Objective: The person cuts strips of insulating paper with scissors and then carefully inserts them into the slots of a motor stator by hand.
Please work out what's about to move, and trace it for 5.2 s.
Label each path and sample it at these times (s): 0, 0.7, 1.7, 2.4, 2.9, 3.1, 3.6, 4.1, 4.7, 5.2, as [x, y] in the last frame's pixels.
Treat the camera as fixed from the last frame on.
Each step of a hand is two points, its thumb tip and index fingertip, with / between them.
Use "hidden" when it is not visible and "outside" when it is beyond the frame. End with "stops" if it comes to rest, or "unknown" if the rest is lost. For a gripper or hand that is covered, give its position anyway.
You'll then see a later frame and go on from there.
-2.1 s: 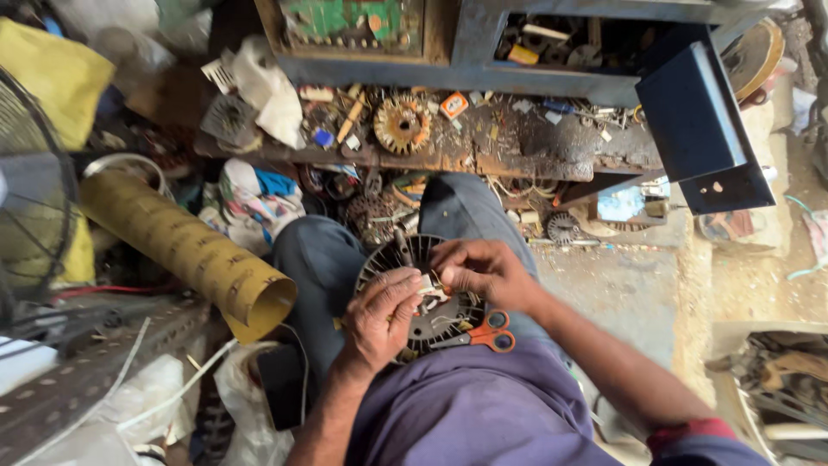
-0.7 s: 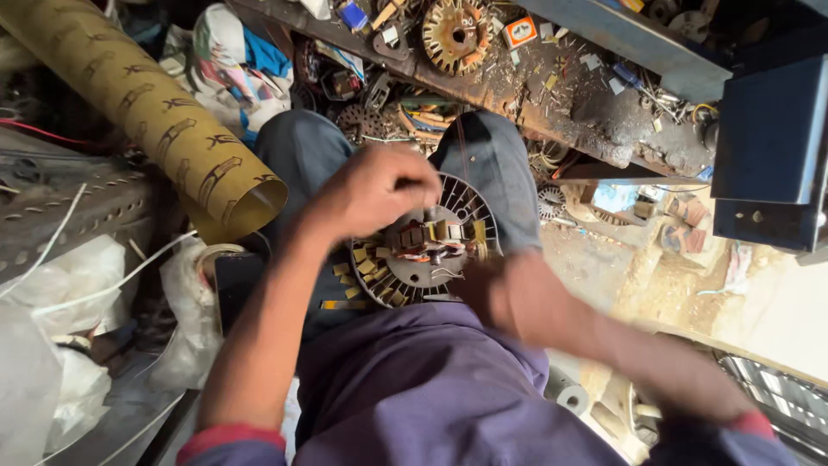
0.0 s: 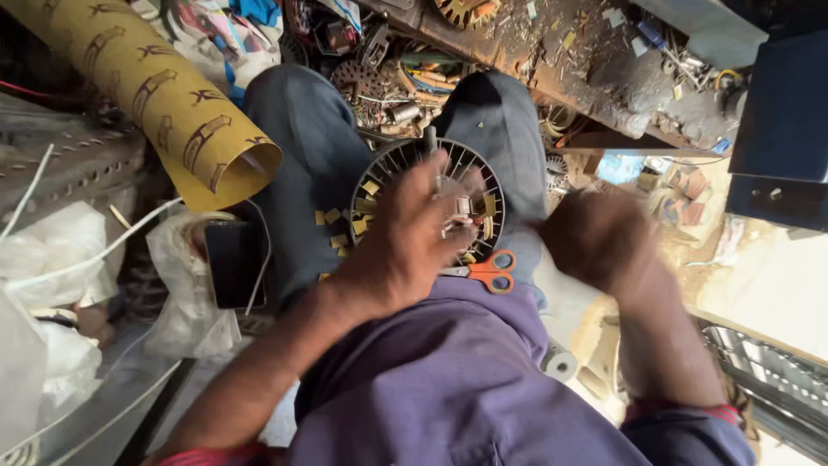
motor stator with shaft: [446, 210] [462, 221] [444, 225] [465, 221] [463, 228] [438, 237] [449, 224] [470, 228] [451, 234] [454, 206]
left hand: [463, 229]/[467, 210] [473, 215]/[473, 197] [442, 228]/[456, 194] [472, 206]/[475, 198] [470, 229]/[475, 203] [463, 201]/[457, 187] [479, 189]/[461, 178] [485, 205]/[481, 195] [461, 259]/[464, 240] [481, 222]/[474, 225]
right hand: [528, 223]/[529, 219] [495, 159]/[504, 156] [505, 215]/[506, 206] [492, 160]/[492, 155] [487, 196]/[486, 184] [474, 216]/[483, 206] [488, 165]/[489, 148] [503, 149]/[506, 144] [508, 199]/[502, 192] [477, 157]/[475, 142]

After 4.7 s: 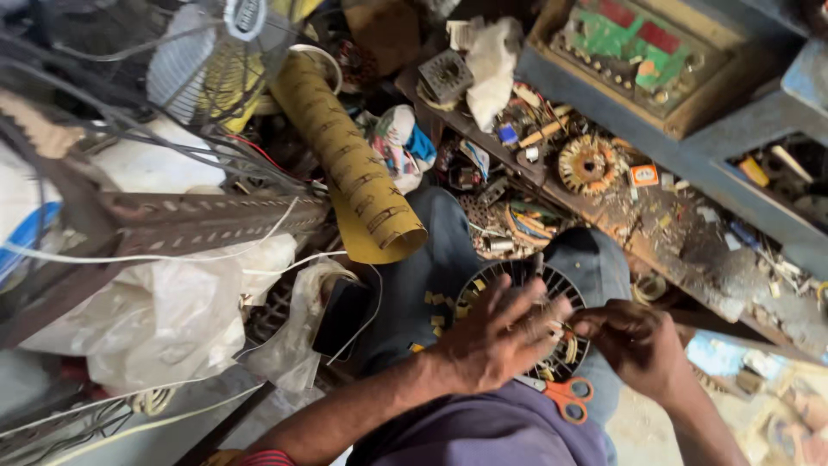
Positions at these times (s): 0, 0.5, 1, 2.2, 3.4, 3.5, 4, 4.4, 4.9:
motor stator with shaft: [537, 331] [546, 309] [556, 312] [561, 310] [556, 318] [563, 318] [548, 314] [542, 319] [526, 319]
left hand: [541, 355]/[547, 341] [566, 330]/[559, 331] [557, 321]/[564, 296] [555, 313]/[564, 296] [557, 337]/[559, 327] [564, 329]/[563, 320] [562, 343]/[576, 334] [554, 293]/[556, 282] [555, 300]/[554, 289]
right hand: [589, 326]/[586, 318] [566, 286]/[567, 275] [595, 316]/[601, 278] [595, 382]/[603, 376] [577, 361]/[576, 350] [577, 315]/[578, 305] [574, 342]/[577, 338] [557, 362]/[567, 362] [552, 359]/[556, 351]

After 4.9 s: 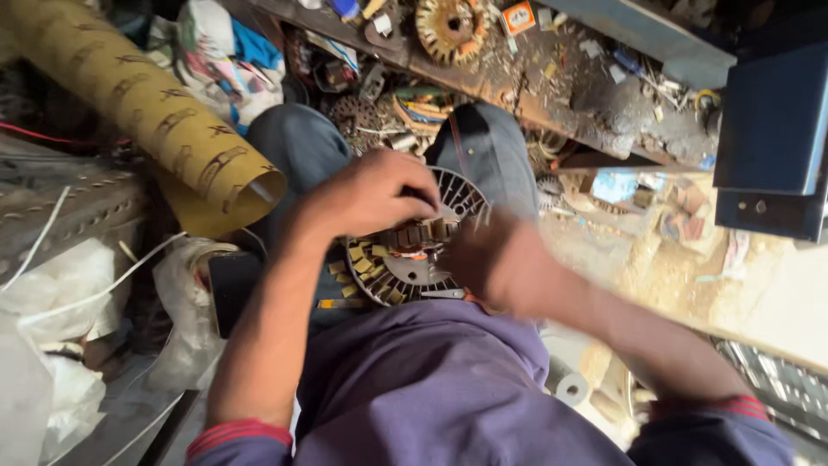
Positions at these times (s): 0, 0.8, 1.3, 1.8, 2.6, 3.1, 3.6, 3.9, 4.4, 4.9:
motor stator with shaft: [424, 234] [432, 246] [426, 245] [442, 243] [438, 238] [423, 243] [435, 254] [441, 260] [448, 251] [443, 249]
thin copper wire: [457, 140] hidden hidden hidden hidden hidden hidden [433, 151] [433, 151] hidden
left hand: [448, 201]/[444, 188] [448, 265]/[454, 248] [448, 195]/[436, 183] [461, 209]/[449, 202] [439, 221]/[449, 211] [430, 216]/[423, 201] [426, 284]/[400, 215] [431, 281]/[404, 210] [438, 267]/[435, 246] [437, 258]/[440, 246]
right hand: [464, 263]/[467, 252] [517, 283]/[512, 269] [451, 195]/[470, 195] [467, 171]/[472, 167] [475, 286]/[477, 272] [464, 296]/[458, 277] [479, 209]/[489, 171] [462, 284]/[464, 243] [463, 276]/[476, 238] [460, 260]/[462, 241]

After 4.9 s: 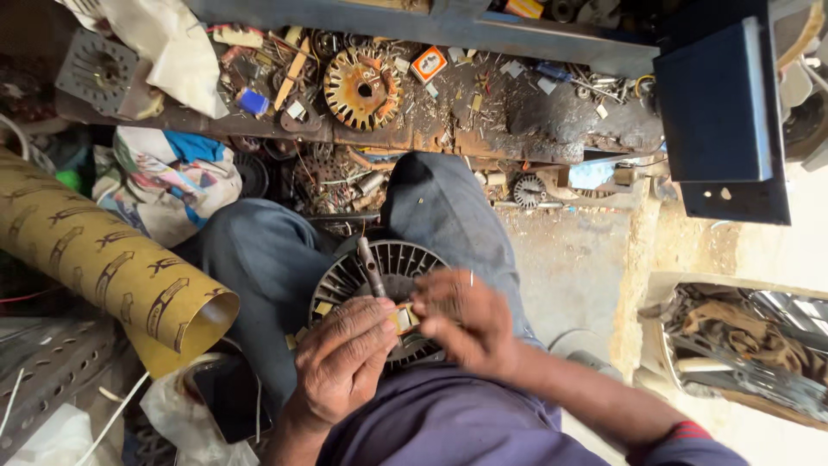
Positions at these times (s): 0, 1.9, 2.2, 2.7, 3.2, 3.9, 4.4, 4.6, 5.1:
motor stator with shaft: [399, 318] [387, 326] [394, 328] [395, 331] [375, 335] [399, 322] [401, 324] [383, 321] [385, 328]
thin copper wire: hidden hidden [402, 200] [409, 194] hidden hidden [416, 190] hidden hidden
left hand: [394, 330]/[390, 322] [377, 287]/[371, 277] [399, 304]/[395, 281] [398, 350]/[403, 341] [386, 338]/[386, 310] [398, 291]/[387, 290] [398, 305]/[395, 283] [384, 286]/[379, 279] [398, 285]/[388, 274]
right hand: [420, 322]/[418, 303] [451, 338]/[452, 330] [403, 259]/[402, 252] [428, 268]/[425, 259] [431, 290]/[427, 282] [408, 240]/[409, 232] [412, 248]/[412, 241] [427, 316]/[426, 307] [424, 290]/[431, 261]

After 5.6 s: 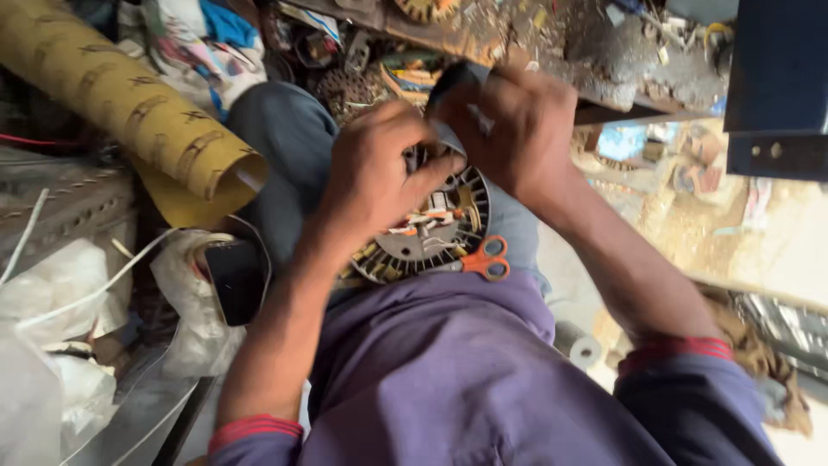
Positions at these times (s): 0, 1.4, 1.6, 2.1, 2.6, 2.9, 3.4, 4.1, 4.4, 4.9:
motor stator with shaft: [430, 207] [443, 191] [442, 203] [446, 192] [453, 192] [430, 204] [418, 206] [454, 192] [448, 187] [438, 209]
thin copper wire: hidden hidden hidden [478, 84] [487, 71] [483, 76] [478, 83] [470, 93] [464, 106] [477, 243]
left hand: [445, 164]/[427, 146] [439, 199]/[439, 174] [440, 167]/[431, 170] [443, 185]/[440, 185] [451, 213]/[458, 200] [428, 171]/[422, 163] [439, 176]/[431, 166] [468, 233]/[469, 217] [473, 232]/[475, 205] [421, 187]/[420, 176]
right hand: [443, 155]/[458, 138] [488, 222]/[488, 210] [455, 126]/[463, 117] [456, 148]/[460, 138] [490, 169]/[486, 155] [470, 263]/[470, 251] [453, 210]/[468, 202] [441, 156]/[448, 150] [439, 166]/[445, 154] [495, 281]/[481, 266]

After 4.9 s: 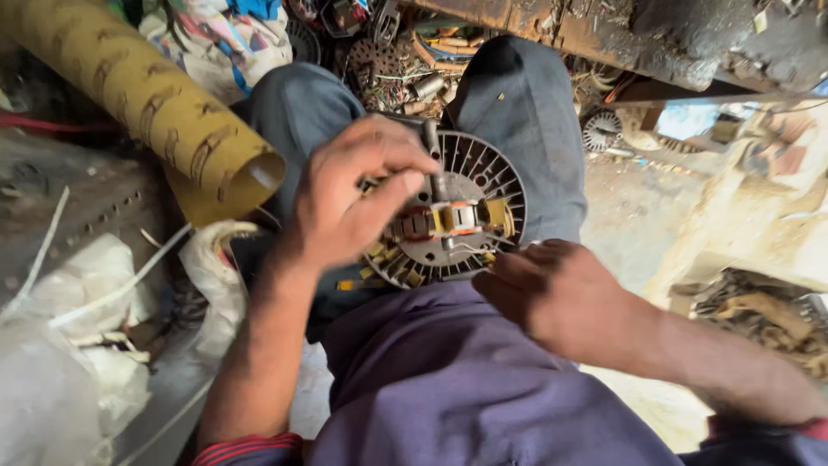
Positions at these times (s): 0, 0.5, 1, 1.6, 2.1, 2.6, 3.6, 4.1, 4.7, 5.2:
motor stator with shaft: [446, 220] [437, 212] [448, 211] [442, 210] [455, 220] [465, 213] [446, 224] [456, 231] [453, 223] [452, 237]
thin copper wire: [492, 249] hidden hidden hidden hidden [505, 67] [470, 107] [452, 128] hidden hidden
left hand: [428, 196]/[427, 183] [456, 176]/[445, 163] [474, 169]/[454, 150] [469, 172]/[449, 155] [468, 169]/[453, 162] [477, 194]/[480, 159] [467, 231]/[479, 206] [439, 214]/[440, 200] [449, 251]/[441, 231] [433, 239]/[428, 213]
right hand: [510, 290]/[495, 274] [467, 193]/[487, 187] [485, 138]/[483, 124] [483, 158]/[477, 133] [476, 139]/[477, 127] [490, 137]/[494, 125] [526, 216]/[529, 208] [496, 308]/[501, 302] [485, 214]/[437, 170] [478, 209]/[469, 206]

